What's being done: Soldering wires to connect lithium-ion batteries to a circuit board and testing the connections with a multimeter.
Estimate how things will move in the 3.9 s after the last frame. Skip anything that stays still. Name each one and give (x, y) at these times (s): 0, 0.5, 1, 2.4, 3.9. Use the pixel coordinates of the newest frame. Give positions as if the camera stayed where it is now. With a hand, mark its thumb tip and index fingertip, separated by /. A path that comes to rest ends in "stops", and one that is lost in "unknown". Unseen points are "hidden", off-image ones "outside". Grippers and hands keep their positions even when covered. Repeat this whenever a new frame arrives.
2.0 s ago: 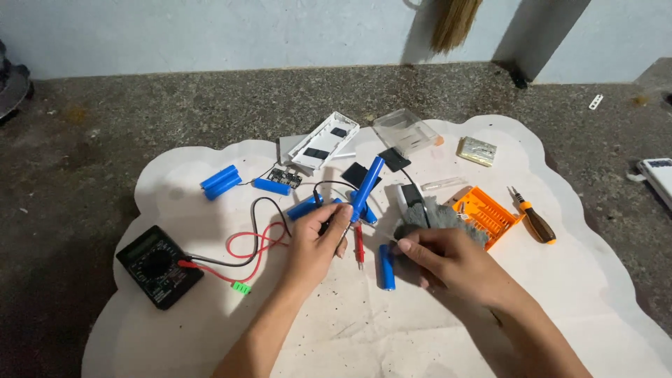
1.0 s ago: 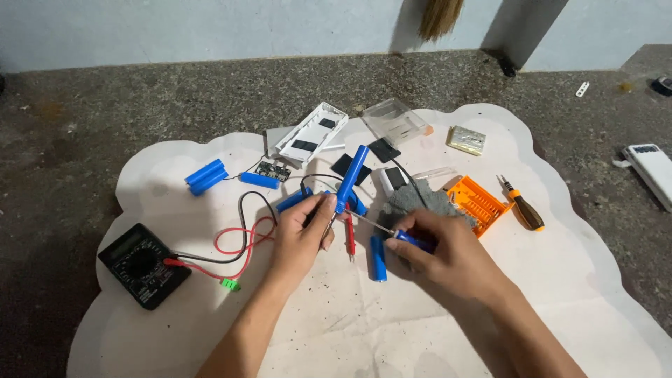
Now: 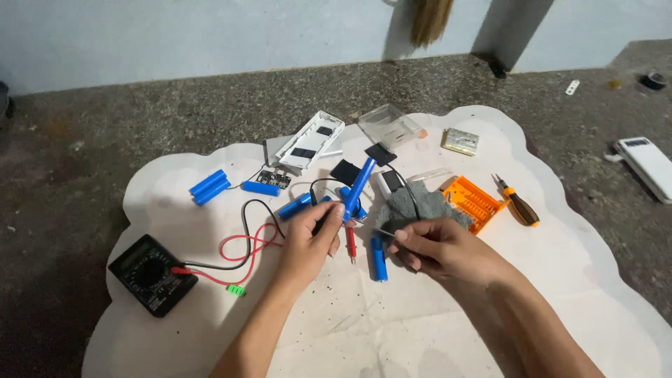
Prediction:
blue soldering iron: (348, 210) (351, 213) (364, 223) (443, 205) (441, 238)
blue-handled screwdriver: (404, 239) (565, 266) (554, 271) stops
narrow circuit board with three USB ports: hidden hidden hidden (319, 219) (342, 217)
left hand: (343, 209)/(351, 206) (342, 212)/(349, 218) (354, 228)/(368, 217) (322, 221)/(320, 178) (344, 229)/(342, 189)
right hand: (392, 231)/(400, 264) (557, 278)/(556, 258) (394, 264)/(387, 242) (397, 202)/(398, 195) (363, 222)/(370, 221)

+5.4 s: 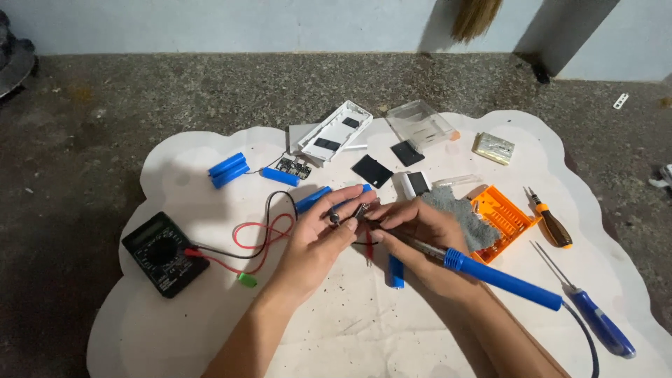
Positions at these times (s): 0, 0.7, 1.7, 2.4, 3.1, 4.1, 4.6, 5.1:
blue soldering iron: (457, 260) (457, 261) (455, 264) (451, 267) (446, 268) (437, 269) (442, 265) (443, 265)
right hand: (371, 236)/(381, 224) (369, 234)/(379, 224) (375, 229)/(386, 224) (370, 231)/(379, 226) (370, 236)/(375, 230) (362, 241)/(369, 229) (370, 235)/(374, 226) (369, 231)/(374, 225)

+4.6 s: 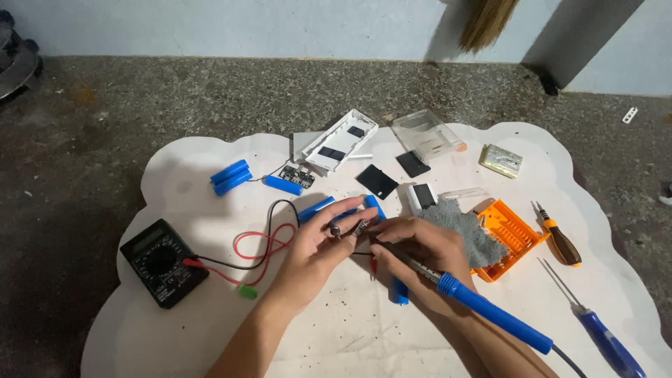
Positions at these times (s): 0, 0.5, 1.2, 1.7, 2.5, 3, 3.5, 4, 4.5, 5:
blue soldering iron: (449, 286) (451, 285) (452, 295) (457, 304) (486, 275) (476, 240) (463, 242) (453, 232) (439, 234) (432, 238)
black multimeter probe: (335, 229) (336, 231) (338, 219) (336, 219) (337, 218) (305, 210) (318, 217) (339, 230) (338, 231) (336, 225)
narrow circuit board with three USB ports: (359, 227) (359, 229) (355, 228) (356, 224) (359, 233) (341, 237) (344, 229) (360, 250) stops
left hand: (355, 236)/(364, 202) (355, 245)/(364, 200) (346, 231)/(357, 205) (347, 228)/(358, 203) (355, 232)/(353, 205) (335, 227)/(335, 188) (347, 241)/(347, 205) (353, 259)/(371, 237) (353, 256)/(362, 242) (361, 263)/(363, 211)
right hand: (375, 250)/(379, 242) (374, 247)/(380, 241) (370, 251)/(376, 242) (369, 260)/(375, 248) (403, 232)/(406, 230) (394, 229)/(405, 237) (402, 223)/(399, 233) (399, 208)/(396, 238) (395, 211)/(391, 239) (391, 216)/(393, 246)

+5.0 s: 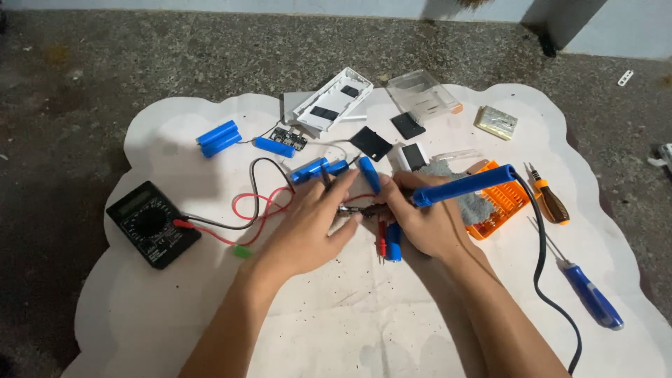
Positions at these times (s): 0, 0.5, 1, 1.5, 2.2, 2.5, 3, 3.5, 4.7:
blue soldering iron: (425, 196) (424, 195) (421, 199) (422, 198) (446, 193) (452, 206) (418, 203) (397, 173) (392, 197)
black multimeter probe: (329, 186) (322, 178) (339, 183) (348, 188) (334, 183) (311, 199) (317, 223) stops
left hand: (354, 224)/(356, 172) (326, 187)/(334, 139) (351, 193)/(335, 166) (363, 200)/(353, 181) (348, 189)/(341, 163) (324, 206)/(322, 179) (428, 251)/(411, 253) (442, 212)/(426, 218) (322, 356)/(325, 351)
right hand: (385, 175)/(387, 206) (385, 174)/(385, 205) (382, 175)/(386, 212) (381, 173)/(384, 210) (396, 168)/(397, 195) (429, 185)/(433, 179) (407, 196)/(398, 165) (420, 332)/(415, 285) unknown

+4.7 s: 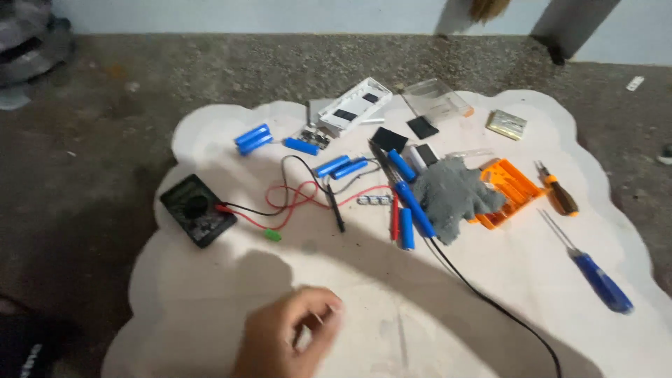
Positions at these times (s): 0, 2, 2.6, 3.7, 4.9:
blue soldering iron: (404, 191) (404, 191) (399, 181) (458, 171) (359, 256)
black multimeter probe: (336, 210) (336, 210) (332, 166) (350, 166) (297, 207)
left hand: (338, 318)/(341, 314) (323, 258)/(320, 255) (338, 163)/(339, 157) (361, 173)/(345, 170) (303, 222)/(289, 222)

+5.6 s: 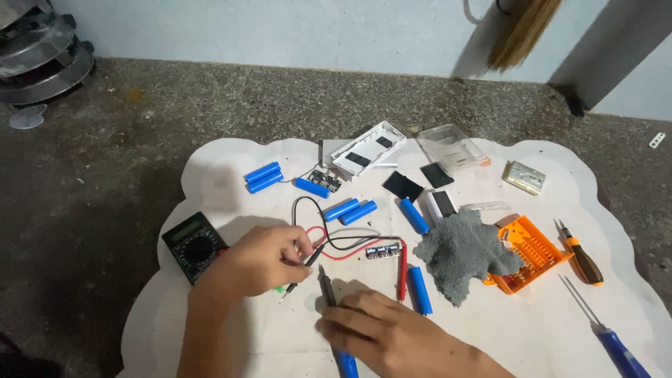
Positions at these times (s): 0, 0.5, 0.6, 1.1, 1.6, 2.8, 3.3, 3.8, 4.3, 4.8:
blue soldering iron: (340, 342) (438, 312) (485, 285) (532, 230) (499, 243) (500, 253) (489, 259) (476, 283) stops
black multimeter probe: (303, 269) (328, 294) (328, 294) (328, 294) (328, 294) (328, 294) (328, 294) (326, 285) (355, 264) (359, 236)
wide black circuit board: (323, 181) (323, 181) (331, 177) (331, 191) (371, 305) (364, 300) (364, 300) (364, 300) (376, 292) (382, 283)
short thin black wire: (302, 175) hidden hidden hidden hidden (272, 216) (224, 170) (221, 178) stops
left hand: (307, 274)/(307, 260) (343, 179)/(312, 160) (348, 182)/(309, 143) (344, 214)/(321, 181) (348, 325)/(377, 289) (287, 208)/(277, 214) (229, 179)/(222, 173) (328, 304)/(327, 281) (374, 301)/(367, 275) (368, 250)/(350, 223)
right hand: (345, 348)/(320, 329) (415, 313)/(412, 300) (448, 278)/(454, 269) (496, 214)/(501, 211) (467, 238)/(462, 237) (471, 241)/(465, 241) (451, 252)/(453, 252) (457, 270)/(437, 284) (453, 270)/(436, 291) (422, 288)/(427, 276)

